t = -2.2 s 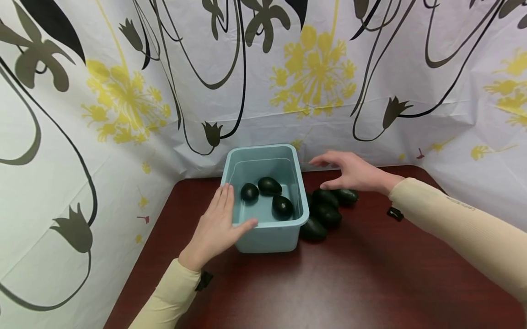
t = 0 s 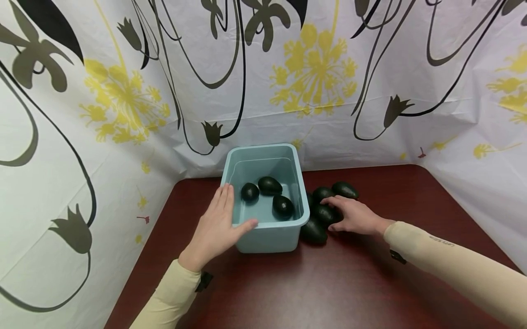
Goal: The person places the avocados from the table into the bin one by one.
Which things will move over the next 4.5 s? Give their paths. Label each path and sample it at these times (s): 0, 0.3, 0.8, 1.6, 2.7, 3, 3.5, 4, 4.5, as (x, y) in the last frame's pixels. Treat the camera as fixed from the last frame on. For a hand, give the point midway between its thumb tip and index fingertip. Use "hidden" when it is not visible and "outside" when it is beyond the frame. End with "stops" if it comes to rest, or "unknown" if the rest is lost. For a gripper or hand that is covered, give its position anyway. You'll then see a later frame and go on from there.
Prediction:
dark green avocado: (326, 214) (328, 214) (330, 213) (335, 201) (334, 178) (331, 172) (320, 157) (304, 152) (288, 159)
right hand: (330, 216) (328, 216) (331, 215) (337, 202) (338, 178) (336, 173) (325, 158) (308, 152) (291, 158)

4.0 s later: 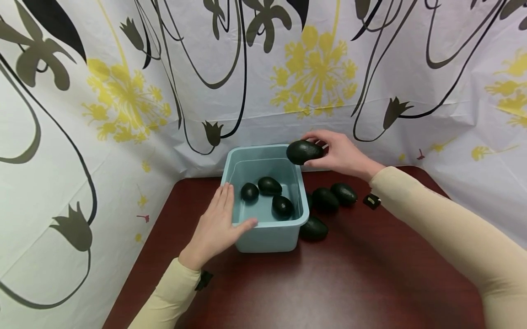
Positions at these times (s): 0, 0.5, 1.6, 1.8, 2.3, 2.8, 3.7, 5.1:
dark green avocado: (305, 153) (288, 159) (275, 176) (274, 178) (273, 189) (275, 196) stops
right hand: (308, 153) (291, 158) (277, 177) (277, 180) (280, 183) (279, 174) (292, 160) (327, 162)

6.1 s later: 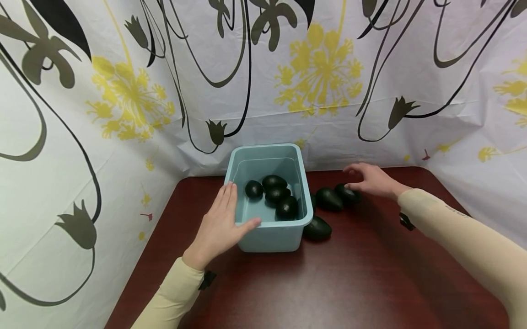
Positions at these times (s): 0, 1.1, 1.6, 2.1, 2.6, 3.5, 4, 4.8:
dark green avocado: (348, 194) (347, 192) (345, 191) (348, 191) (351, 185) (353, 174) (353, 169) (348, 165)
right hand: (349, 179) (351, 191) (348, 192) (349, 191) (351, 185) (352, 174) (352, 169) (347, 165)

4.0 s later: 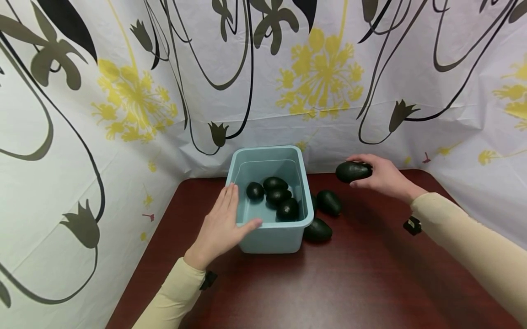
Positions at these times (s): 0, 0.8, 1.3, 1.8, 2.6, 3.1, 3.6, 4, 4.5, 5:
dark green avocado: (353, 171) (348, 167) (343, 162) (334, 162) (313, 160) (299, 165) (293, 171) (277, 183) (287, 181) (287, 181)
right hand: (353, 171) (348, 167) (343, 163) (334, 163) (314, 161) (303, 165) (298, 171) (299, 171) (306, 167) (315, 167)

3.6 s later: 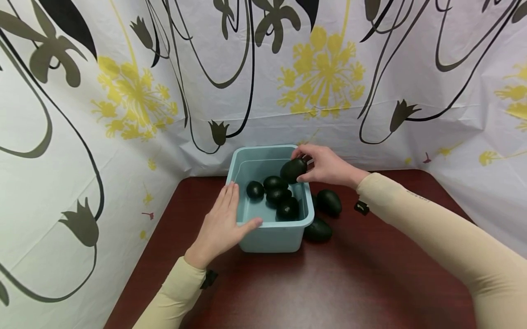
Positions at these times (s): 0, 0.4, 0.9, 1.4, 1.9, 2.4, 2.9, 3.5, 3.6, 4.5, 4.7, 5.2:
dark green avocado: (294, 170) (277, 182) (287, 181) stops
right hand: (299, 170) (299, 170) (307, 166) (316, 166) (323, 172) (331, 180) (334, 190) (335, 197) stops

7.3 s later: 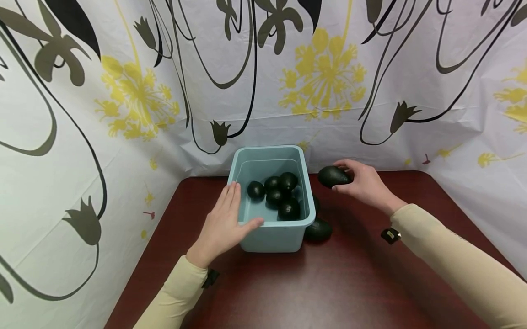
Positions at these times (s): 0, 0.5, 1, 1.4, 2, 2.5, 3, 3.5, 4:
dark green avocado: (334, 177) (332, 171) (330, 165) (328, 162) (319, 160) (308, 158) (297, 162) (288, 172) (282, 181)
right hand: (337, 177) (335, 171) (333, 166) (330, 162) (322, 159) (311, 159) (300, 162) (290, 173) (285, 182)

